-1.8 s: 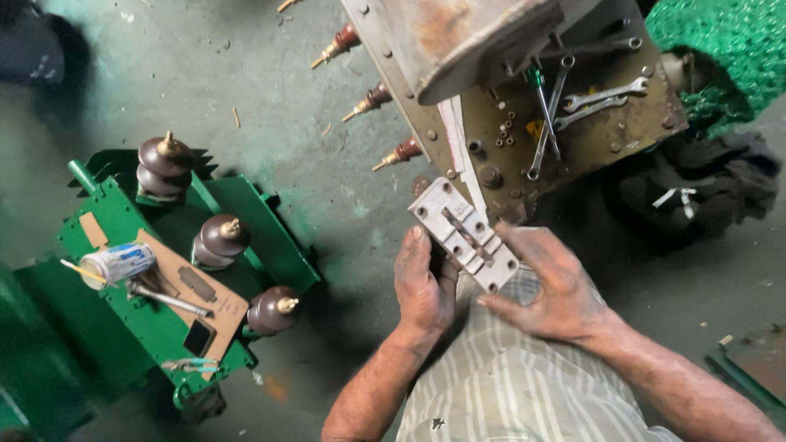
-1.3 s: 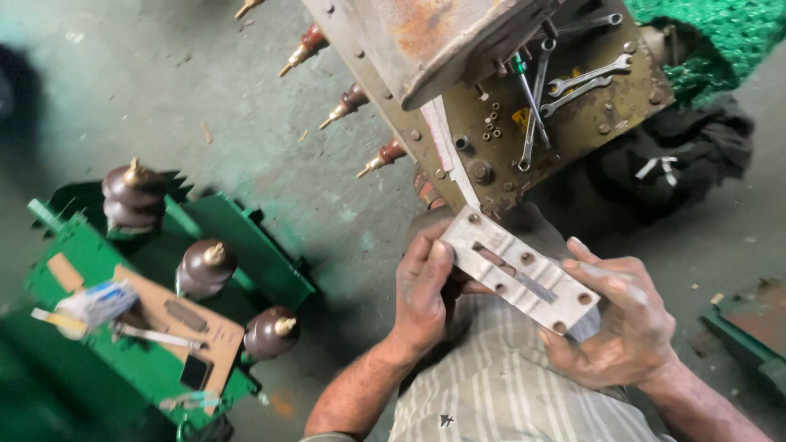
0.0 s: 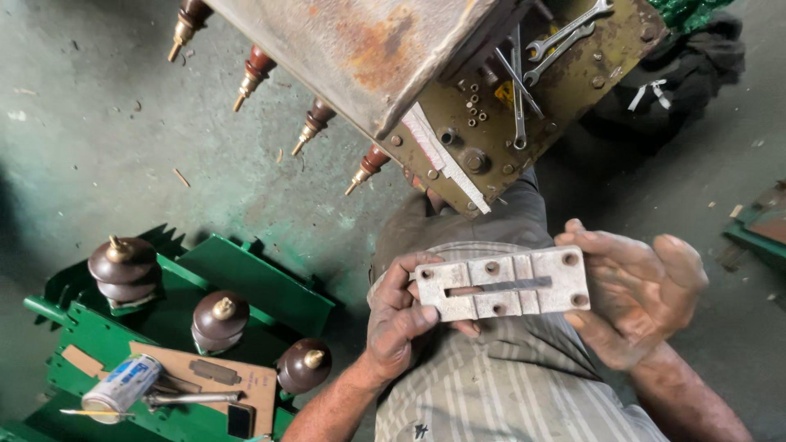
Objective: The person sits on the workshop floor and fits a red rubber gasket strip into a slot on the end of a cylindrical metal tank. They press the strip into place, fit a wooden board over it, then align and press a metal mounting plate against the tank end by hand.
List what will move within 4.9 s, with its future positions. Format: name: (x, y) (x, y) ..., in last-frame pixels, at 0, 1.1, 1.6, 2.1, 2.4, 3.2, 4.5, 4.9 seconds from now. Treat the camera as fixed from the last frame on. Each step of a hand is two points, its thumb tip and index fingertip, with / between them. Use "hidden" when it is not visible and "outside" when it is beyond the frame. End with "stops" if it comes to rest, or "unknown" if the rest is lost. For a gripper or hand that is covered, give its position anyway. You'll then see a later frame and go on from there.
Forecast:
slotted silver metal plate: (502, 284) (513, 263) (519, 262) (489, 245) (489, 236) (458, 101) (446, 74) (431, 68)
left hand: (431, 315)/(443, 261) (493, 332)/(500, 287) (486, 340)/(480, 266) (452, 261)/(452, 219) (454, 291)/(460, 183) (460, 124)/(557, 33) (427, 105)/outside (412, 83)/outside
right hand: (575, 304)/(666, 234) (593, 218)/(548, 159) (588, 245)/(572, 173) (500, 270)/(559, 211) (490, 266)/(548, 202) (412, 138)/(476, 83) (402, 117)/(501, 55) (394, 112)/(489, 47)

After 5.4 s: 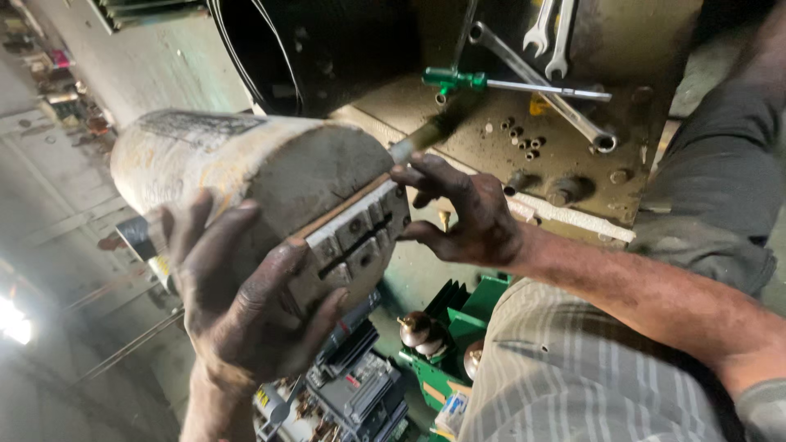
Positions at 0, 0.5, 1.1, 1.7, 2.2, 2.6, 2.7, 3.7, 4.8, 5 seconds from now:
slotted silver metal plate: (350, 243) (335, 256) (296, 248) (281, 264) (270, 245) (248, 246) (260, 245) (280, 258) (292, 254) (341, 251)
left hand: (342, 291)/(299, 246) (347, 272)/(242, 248) (346, 252)/(243, 297) (299, 302)/(242, 304) (314, 255)/(222, 300) (337, 261)/(230, 307) (341, 264)/(236, 310) (342, 245)/(235, 294) (385, 282)/(352, 269) (464, 245)/(466, 215)
right hand: (396, 241)/(416, 158) (408, 232)/(406, 162) (418, 187)/(389, 162) (471, 181)/(426, 169) (405, 200)/(388, 161) (576, 186)/(567, 170) (617, 204)/(600, 192) (681, 258)/(640, 208) (365, 230)/(297, 188) (404, 235)/(358, 173)

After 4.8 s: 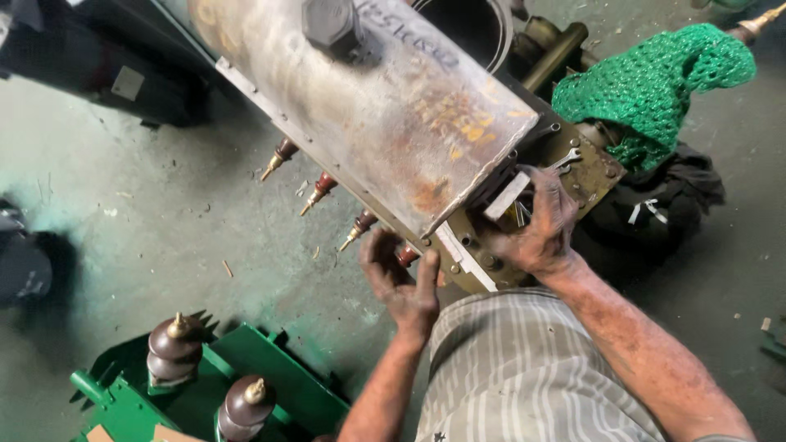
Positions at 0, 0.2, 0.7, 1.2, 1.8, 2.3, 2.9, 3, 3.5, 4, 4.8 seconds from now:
slotted silver metal plate: (506, 196) (525, 215) (548, 290) (489, 280) (464, 247) (462, 242) (471, 225) (429, 236) stops
left hand: (434, 253)/(385, 230) (450, 264)/(444, 249) (485, 278)/(509, 277) (436, 270)/(457, 273) (439, 228)/(446, 228) (441, 224)/(441, 221) (454, 239)/(441, 223) (465, 246)/(452, 227) (456, 214)/(462, 200) (486, 207)/(455, 203) (486, 188)/(468, 192)
right hand: (475, 213)/(521, 169) (491, 232)/(540, 189) (544, 329)/(580, 266) (553, 312)/(554, 252) (468, 218)/(522, 162) (469, 220)/(507, 183) (481, 218)/(510, 180) (495, 216)/(512, 178) (506, 184)/(502, 164) (504, 178)/(494, 159) (510, 162)/(515, 143)

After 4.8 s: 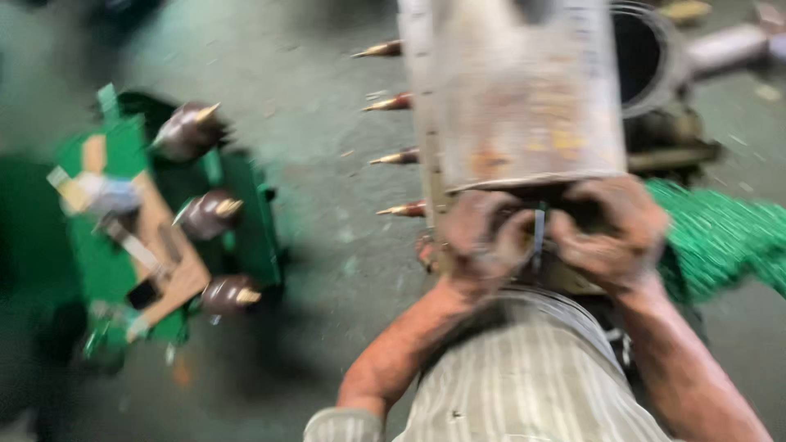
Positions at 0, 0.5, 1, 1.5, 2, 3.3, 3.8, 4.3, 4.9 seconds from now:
brown slotted cork gasket: hidden hidden hidden hidden hidden hidden hidden (537, 216) (529, 230)
left hand: (527, 210)/(513, 200) (539, 201)/(519, 187) (536, 193)/(521, 185) (537, 197)/(524, 186) (527, 210)/(521, 189) (509, 214)/(504, 201) (508, 228)/(511, 206) (522, 237)/(524, 211) (504, 235)/(513, 222)
right hand: (562, 207)/(580, 195) (531, 216)/(540, 206) (521, 207)/(527, 197) (531, 216)/(536, 206) (562, 204)/(569, 194) (543, 212)/(560, 195) (551, 214)/(558, 198) (548, 228)/(560, 201) (553, 232)/(555, 208)

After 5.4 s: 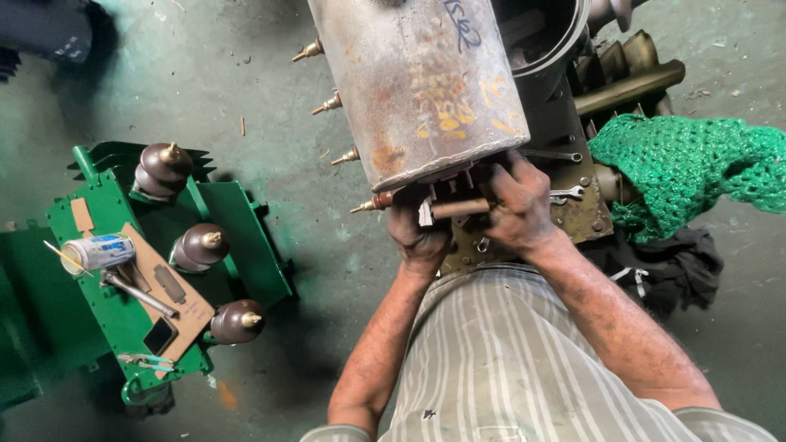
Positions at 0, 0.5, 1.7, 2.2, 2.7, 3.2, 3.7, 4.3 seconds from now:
brown slotted cork gasket: (461, 207) (461, 209) (459, 219) (449, 222) (447, 240) (445, 237) (434, 239) (434, 239)
left hand: (445, 200)/(426, 181) (448, 204)/(438, 181) (469, 210)/(461, 191) (455, 205)/(447, 196) (447, 206)/(443, 193) (443, 205)/(437, 191) (431, 203)/(431, 193) (441, 212)/(434, 194)
right hand: (467, 202)/(490, 181) (456, 207)/(477, 169) (485, 209)/(472, 189) (471, 212)/(472, 177) (457, 209)/(461, 181) (456, 212)/(458, 181) (448, 212)/(455, 179) (455, 220)/(452, 184)

